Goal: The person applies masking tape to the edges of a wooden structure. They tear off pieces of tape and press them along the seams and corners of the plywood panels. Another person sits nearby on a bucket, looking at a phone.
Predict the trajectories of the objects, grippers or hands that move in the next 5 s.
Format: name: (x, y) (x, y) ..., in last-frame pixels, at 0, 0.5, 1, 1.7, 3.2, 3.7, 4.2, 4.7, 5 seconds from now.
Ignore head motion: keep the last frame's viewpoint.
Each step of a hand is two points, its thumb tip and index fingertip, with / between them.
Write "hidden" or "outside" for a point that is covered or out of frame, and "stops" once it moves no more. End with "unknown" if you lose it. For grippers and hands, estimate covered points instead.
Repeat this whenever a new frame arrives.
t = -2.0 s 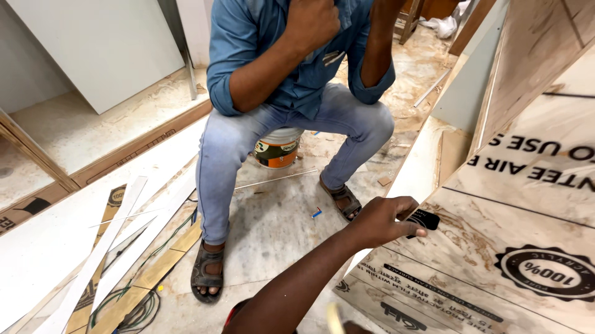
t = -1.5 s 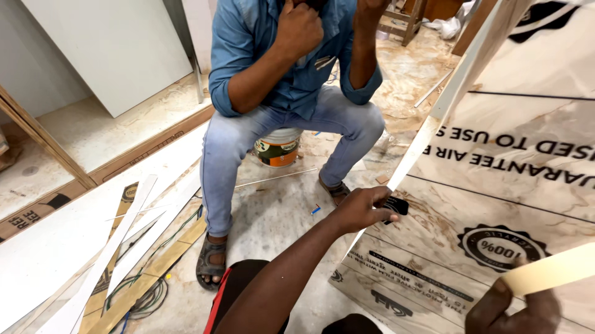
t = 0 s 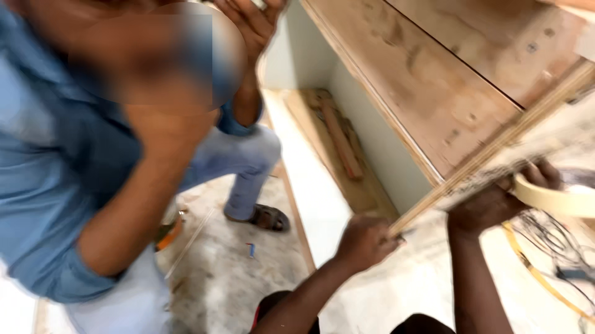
masking tape roll: (558, 192) (523, 181) (563, 182) (547, 183) (372, 238) (379, 237) (370, 244) (375, 229) (373, 227)
left hand: (403, 244)/(392, 230) (460, 187)/(442, 168) (458, 186)/(456, 174) (504, 152)/(493, 146) (349, 255)/(363, 212) (350, 238)/(375, 223) (400, 285)/(368, 244) (395, 264)/(382, 239) (388, 261)/(386, 245)
right hand: (515, 173)/(526, 167) (504, 170)/(519, 159) (512, 171)/(521, 162) (501, 172)/(512, 164) (415, 244)/(410, 250) (388, 263)/(396, 243) (382, 261)/(390, 227) (411, 244)/(416, 226) (409, 243)/(415, 228)

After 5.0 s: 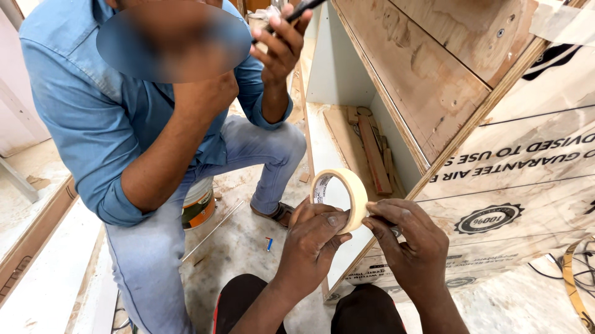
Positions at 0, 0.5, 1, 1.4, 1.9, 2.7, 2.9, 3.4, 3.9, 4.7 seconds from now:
masking tape roll: (338, 200) (339, 199) (341, 204) (343, 203) (358, 200) (486, 212) (515, 199) (581, 162) outside (579, 127)
strip of masking tape: hidden hidden hidden hidden hidden hidden hidden (511, 128) (522, 115) (528, 88)
left hand: (349, 236)/(348, 220) (348, 235)/(351, 218) (344, 239)/(352, 223) (347, 238)/(355, 220) (365, 236)/(369, 215) (468, 190)/(461, 156) (487, 161)/(485, 150) (494, 107)/(493, 105) (493, 95)/(497, 79) (505, 63)/(506, 62)
right hand: (369, 221)/(374, 205) (368, 220)/(374, 211) (370, 225)/(380, 219) (372, 225)/(381, 217) (391, 220)/(400, 214) (455, 252)/(475, 238) (499, 250)/(515, 223) (541, 188)/(568, 167) (562, 159)/outside (559, 115)/(569, 98)

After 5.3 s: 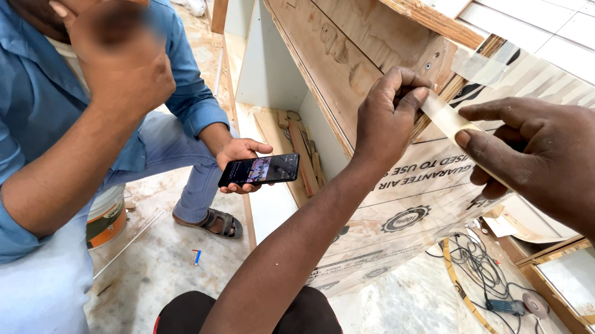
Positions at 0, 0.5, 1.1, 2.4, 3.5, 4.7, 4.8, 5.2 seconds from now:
masking tape roll: (480, 151) (470, 150) (477, 150) (491, 170) (495, 152) (483, 163) (482, 165) (423, 212)
strip of masking tape: (439, 111) (436, 113) (440, 111) (444, 116) (444, 118) (427, 119) (426, 121) (428, 125)
left hand: (423, 89)/(424, 88) (424, 92)/(419, 87) (431, 83)/(412, 92) (440, 125)/(428, 110) (437, 128)/(426, 103) (452, 122)/(412, 105) (451, 123)/(415, 107) (453, 123)/(413, 111)
right hand: (464, 136)/(470, 122) (451, 138)/(460, 120) (463, 131)/(469, 112) (496, 131)/(472, 116) (466, 133)/(478, 134) (451, 126)/(455, 135) (453, 125)/(455, 136) (428, 169)/(419, 178)

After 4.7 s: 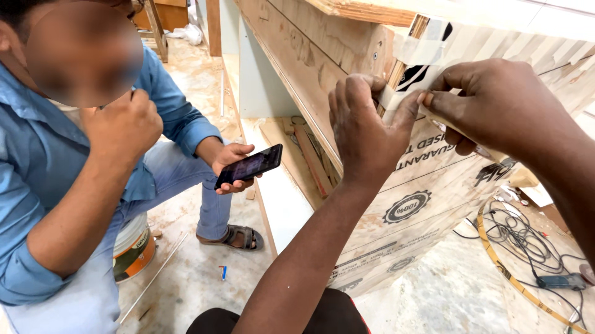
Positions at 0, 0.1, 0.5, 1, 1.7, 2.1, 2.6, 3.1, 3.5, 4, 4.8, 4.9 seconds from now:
masking tape roll: (465, 133) (465, 135) (420, 192) (402, 229) (394, 203) (399, 186) (425, 172) (417, 174) (414, 173) (430, 155) (437, 157) (434, 157)
strip of masking tape: (392, 98) (393, 101) (393, 105) (394, 108) (363, 109) stops
left hand: (423, 96)/(378, 87) (422, 98)/(381, 89) (424, 98)/(380, 93) (423, 99)/(382, 91) (384, 187)/(374, 172) (379, 173)/(376, 171) (354, 112)/(355, 118) (363, 110)/(357, 111) (360, 107)/(350, 108) (357, 113)/(351, 117) (382, 132)/(350, 127) (386, 132)/(349, 127)
right hand: (424, 101)/(432, 108) (426, 100)/(433, 110) (417, 147)/(411, 159) (402, 198)/(394, 203) (383, 215)/(389, 161) (383, 205)/(402, 156) (412, 181)/(419, 149) (403, 184)/(411, 151) (398, 182)/(404, 148) (408, 159)/(414, 134) (408, 147)/(414, 142) (406, 145)/(411, 144)

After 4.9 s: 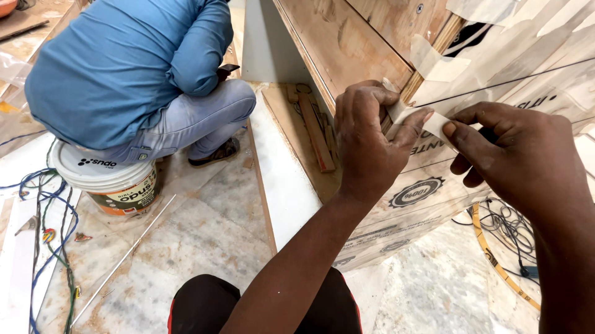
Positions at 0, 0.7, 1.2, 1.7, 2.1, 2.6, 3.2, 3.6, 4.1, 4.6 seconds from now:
masking tape roll: (477, 147) (431, 177) (430, 186) (417, 219) (400, 228) (386, 219) (356, 253) (370, 274) (396, 249) (407, 209)
strip of masking tape: (407, 111) (394, 115) (396, 116) (394, 113) (400, 110) stops
strip of masking tape: hidden hidden hidden hidden hidden hidden hidden hidden (372, 205) (374, 179)
left hand: (431, 112)/(391, 100) (426, 110)/(383, 102) (427, 115)/(386, 107) (413, 144)/(379, 110) (386, 200)/(391, 184) (385, 199)/(380, 193) (384, 213)/(373, 206) (383, 223)/(373, 219) (380, 218)/(360, 196) (363, 169)/(361, 177)
right hand: (447, 130)/(451, 130) (428, 132)/(420, 144) (421, 148)/(413, 155) (428, 197)/(418, 193) (407, 199)/(395, 203) (394, 215)/(406, 185) (397, 211)/(403, 211) (390, 230)/(410, 212) (377, 257)/(403, 222) (390, 225)/(406, 195)

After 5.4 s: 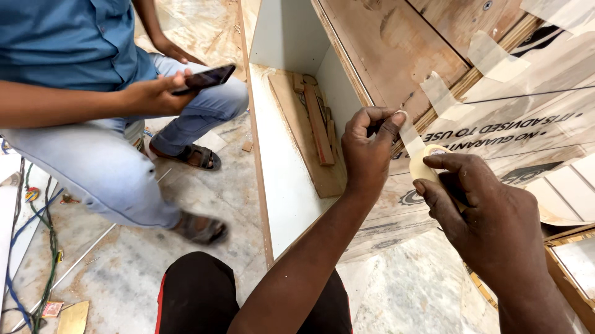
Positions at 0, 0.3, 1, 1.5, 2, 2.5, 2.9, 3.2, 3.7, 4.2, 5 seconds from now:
masking tape roll: (435, 176) (437, 178) (441, 179) (455, 178) (465, 171) (460, 177) (448, 198) (442, 205) (382, 250) (382, 247) (401, 204)
strip of masking tape: (410, 135) (408, 136) (405, 138) (416, 146) (414, 148) (407, 151) (401, 158) (401, 161) (402, 149) (409, 137) (409, 137)
left hand: (402, 115)/(397, 118) (399, 116)/(395, 121) (399, 109)/(386, 104) (422, 142)/(398, 130) (425, 143)/(400, 128) (435, 150)/(407, 127) (431, 152)/(408, 132) (432, 155)/(409, 137) (425, 172)/(400, 131) (384, 232)/(377, 219) (376, 150)/(373, 153)
right hand: (421, 187)/(437, 164) (424, 189)/(438, 164) (427, 194)/(444, 167) (436, 168)/(449, 154) (442, 162)/(448, 155) (442, 161)/(444, 160) (442, 164)/(438, 170) (441, 169)/(434, 176) (396, 239)/(392, 229) (370, 247)/(383, 219) (380, 216)/(407, 178)

